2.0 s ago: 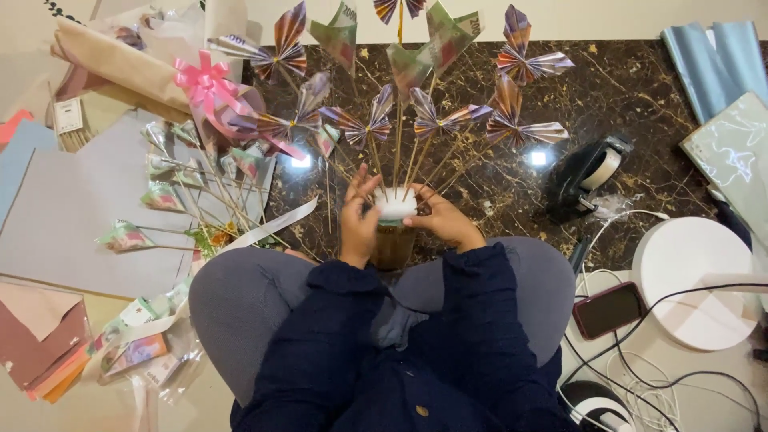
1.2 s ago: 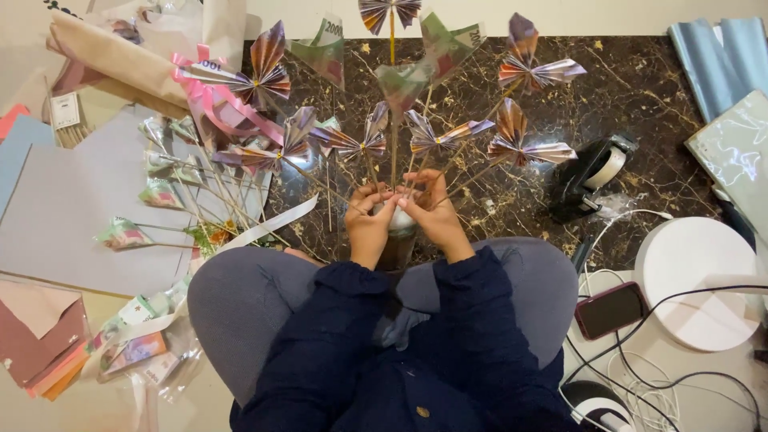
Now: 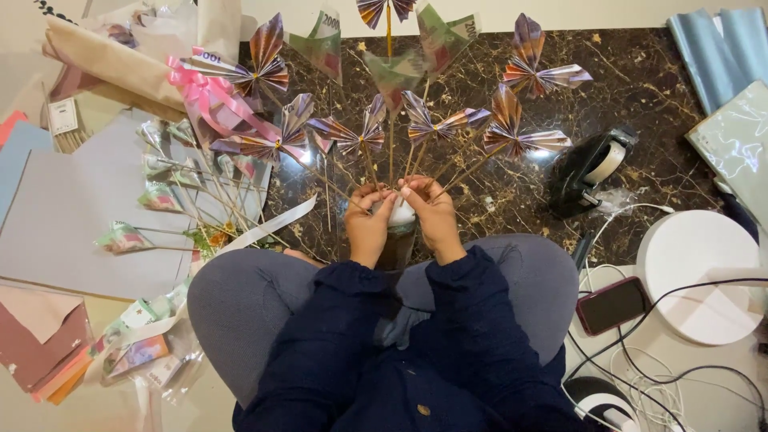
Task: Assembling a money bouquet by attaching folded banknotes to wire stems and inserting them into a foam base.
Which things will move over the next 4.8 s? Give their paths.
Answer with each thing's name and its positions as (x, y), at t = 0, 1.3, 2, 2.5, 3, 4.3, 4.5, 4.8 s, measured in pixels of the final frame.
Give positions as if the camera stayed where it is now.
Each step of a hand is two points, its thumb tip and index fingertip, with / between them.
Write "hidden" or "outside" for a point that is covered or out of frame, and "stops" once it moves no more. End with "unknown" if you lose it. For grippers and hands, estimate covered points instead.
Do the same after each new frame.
left hand: (396, 197)/(390, 193) (381, 192)/(381, 189) (383, 189)/(377, 187) (379, 186)/(377, 183) (380, 186)/(376, 180) (418, 218)/(375, 188) (405, 205)/(377, 190) (389, 197)/(385, 188)

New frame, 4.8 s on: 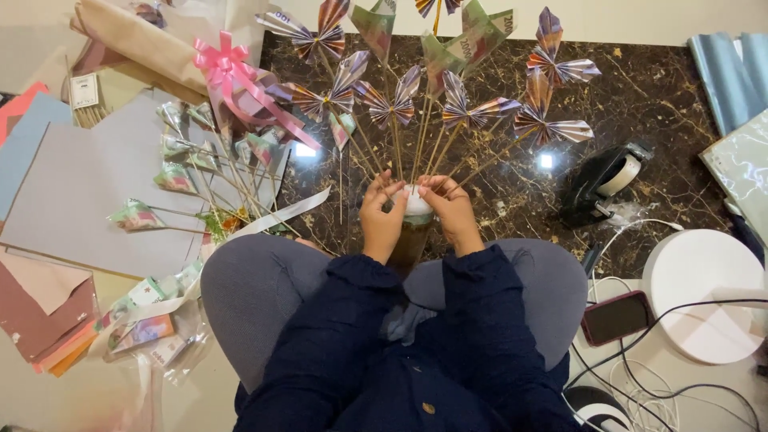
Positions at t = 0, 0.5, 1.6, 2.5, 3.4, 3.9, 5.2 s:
money bouquet in paper-wrapped foam base: (415, 204) (413, 205) (413, 203) (412, 201) (411, 201) (415, 202) (398, 172)
green folded banknote on stem: (341, 130) (341, 130) (341, 130) (341, 130) (341, 130) (341, 130) (678, 150)
left hand: (406, 192)/(403, 182) (401, 190)/(397, 185) (400, 191)/(400, 189) (399, 190)/(399, 187) (399, 187)/(398, 183) (436, 223)/(402, 180) (418, 184)/(385, 165)
right hand: (416, 188)/(424, 182) (415, 190)/(422, 185) (416, 188)/(422, 187) (415, 188)/(422, 185) (413, 187)/(420, 183) (429, 190)/(436, 184) (497, 174)/(508, 166)

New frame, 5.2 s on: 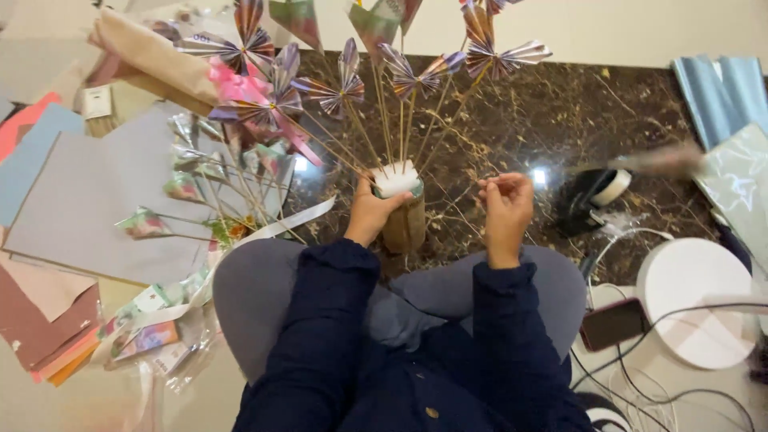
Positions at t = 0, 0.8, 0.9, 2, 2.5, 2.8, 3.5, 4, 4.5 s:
money bouquet in paper-wrapped foam base: (396, 184) (408, 199) stops
green folded banknote on stem: (658, 161) (528, 133) (523, 130) (477, 125) (475, 134) (461, 139) (451, 145) stops
left hand: (415, 194)/(383, 177) (425, 212)/(396, 189) (424, 210)/(396, 192) (421, 212)/(395, 197) (421, 216)/(398, 199) (420, 214)/(397, 198) (418, 208)/(394, 197) (418, 210)/(395, 200) (417, 208)/(391, 195)
right hand: (491, 185)/(501, 177) (428, 189)/(430, 195) (427, 189)/(429, 195) (425, 185)/(426, 191) (432, 186)/(430, 190) (424, 192)/(424, 196) stops

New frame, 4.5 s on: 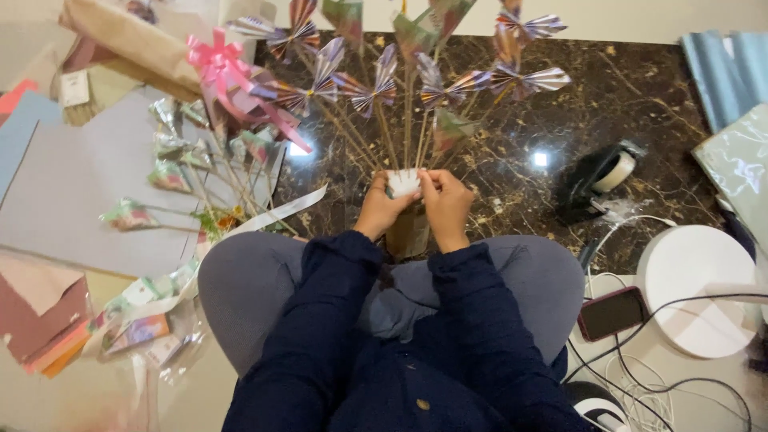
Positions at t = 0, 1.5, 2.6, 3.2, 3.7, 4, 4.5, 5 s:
green folded banknote on stem: (451, 130) (455, 118) (446, 110) (422, 120) (429, 123) (430, 124) (435, 132) (436, 135)
green folded banknote on stem: (257, 144) (257, 144) (323, 99) (310, 141) (327, 119) (334, 120) (337, 109) (352, 109)
left hand: (419, 193)/(392, 180) (305, 193)/(305, 198) (352, 167)/(341, 157) (368, 164)/(365, 153) (370, 163)/(365, 147) (372, 163)/(368, 147) (375, 165)/(375, 159) (377, 167)/(379, 165)
right hand: (421, 175)/(423, 177) (393, 226)/(419, 190) (393, 218)/(423, 183) (395, 223)/(417, 183) (397, 224)/(416, 187) stops

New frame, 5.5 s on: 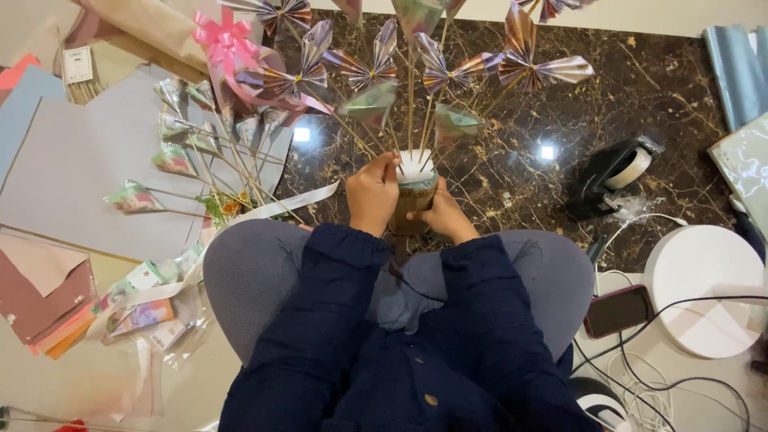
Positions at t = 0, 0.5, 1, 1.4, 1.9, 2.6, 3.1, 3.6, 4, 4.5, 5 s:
green folded banknote on stem: (371, 104) (385, 104) (389, 93) (383, 99) (383, 106) (393, 110) (392, 100) (386, 108) (393, 109) (401, 109) (401, 113)
left hand: (392, 159)/(392, 156) (396, 165)/(392, 158) (404, 151)/(382, 143) (403, 155)/(398, 156) (405, 157)/(399, 157) (412, 161)/(405, 163) (400, 151)/(398, 150) (402, 156)/(402, 162) (403, 164)/(403, 163) stops
right hand: (405, 215)/(427, 180) (408, 214)/(427, 179) (405, 213)/(425, 180) (406, 214)/(426, 181) (407, 213)/(428, 179) (407, 213)/(429, 183) (401, 224)/(423, 189) (399, 222)/(429, 187) (441, 163)/(466, 149) (423, 164)/(436, 158) (430, 159)/(438, 158)

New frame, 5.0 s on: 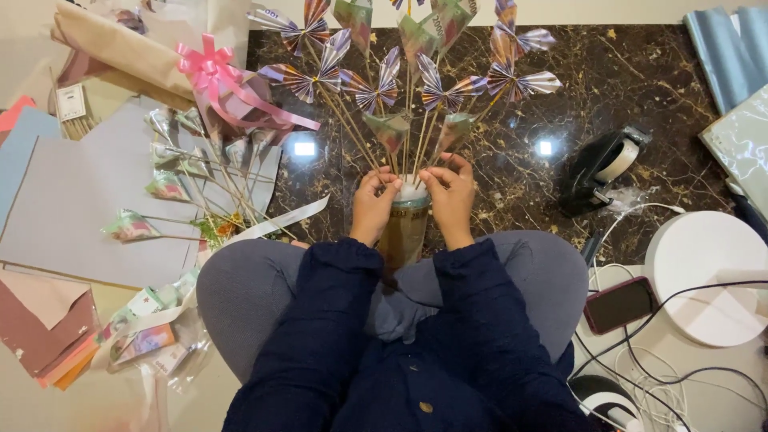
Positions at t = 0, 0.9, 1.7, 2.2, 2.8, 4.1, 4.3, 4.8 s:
money bouquet in paper-wrapped foam base: (410, 193) (410, 196) (406, 195) (406, 194) (406, 183) (393, 191) stops
green folded banknote on stem: (455, 130) (452, 128) (447, 129) (450, 130) (448, 111) (447, 123) stops
green folded banknote on stem: (260, 139) (260, 139) (260, 139) (260, 139) (260, 139) (260, 139) (260, 139) (283, 132)
left hand: (400, 180)/(397, 179) (402, 186)/(398, 183) (398, 183)/(395, 181) (398, 184)/(396, 181) (394, 176)/(391, 171) (251, 201)/(229, 210) (275, 175)/(270, 175) (280, 172)/(280, 171)
right hand: (421, 172)/(429, 171) (419, 177)/(427, 177) (415, 181)/(423, 179) (414, 185)/(424, 177) (391, 234)/(417, 187) (383, 240)/(406, 204) stops

